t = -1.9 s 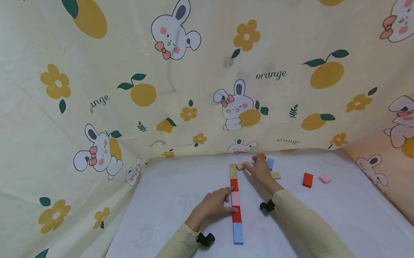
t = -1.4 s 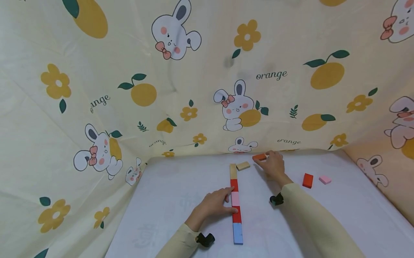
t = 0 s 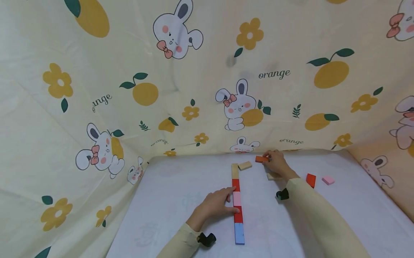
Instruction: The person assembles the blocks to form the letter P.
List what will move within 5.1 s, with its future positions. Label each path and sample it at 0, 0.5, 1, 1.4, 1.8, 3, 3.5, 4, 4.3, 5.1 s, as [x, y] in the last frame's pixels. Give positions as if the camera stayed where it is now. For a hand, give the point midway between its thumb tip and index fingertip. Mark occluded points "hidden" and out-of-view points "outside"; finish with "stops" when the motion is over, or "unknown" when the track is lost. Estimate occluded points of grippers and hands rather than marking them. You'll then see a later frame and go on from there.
right hand: [267, 160] [266, 163] [263, 165] [263, 165] [263, 165] [273, 165] [273, 166] [275, 168] [275, 168] [273, 173]

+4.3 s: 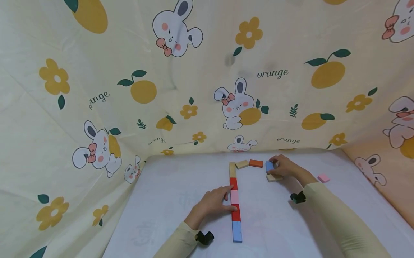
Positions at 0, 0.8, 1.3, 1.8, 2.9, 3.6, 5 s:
right hand: [272, 167] [270, 171] [269, 171] [269, 171] [283, 168] [318, 175] [325, 178]

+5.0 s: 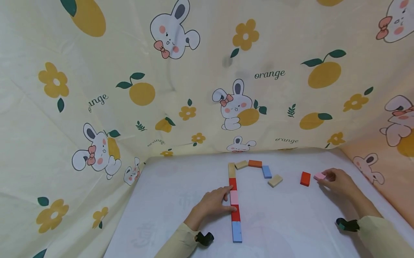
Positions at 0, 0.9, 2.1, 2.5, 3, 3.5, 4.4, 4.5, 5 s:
small pink block: [320, 176] [289, 173] [251, 182] [245, 184] [242, 186] stops
right hand: [324, 178] [293, 174] [255, 182] [249, 185] [246, 187] [245, 188] [259, 182] [263, 181] [280, 180]

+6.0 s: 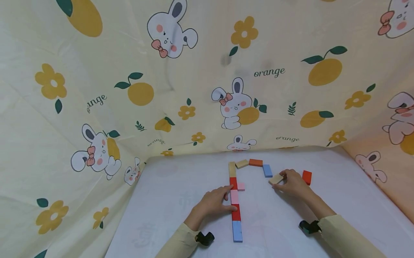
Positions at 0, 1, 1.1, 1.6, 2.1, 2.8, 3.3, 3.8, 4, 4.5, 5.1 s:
plain wooden block: [276, 179] [261, 185] [259, 185] [254, 184] stops
right hand: [280, 182] [265, 187] [263, 187] [257, 187] [255, 186] [255, 185] [256, 186] [257, 186] [256, 186] [257, 185] [265, 184]

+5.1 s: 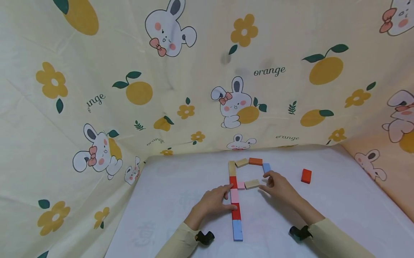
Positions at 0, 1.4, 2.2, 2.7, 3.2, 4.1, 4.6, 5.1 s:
red block: [306, 176] [306, 175] [304, 177] [287, 178] [275, 180] [268, 180] stops
right hand: [265, 183] [312, 176] [309, 178] [294, 181] [280, 183] [272, 183] stops

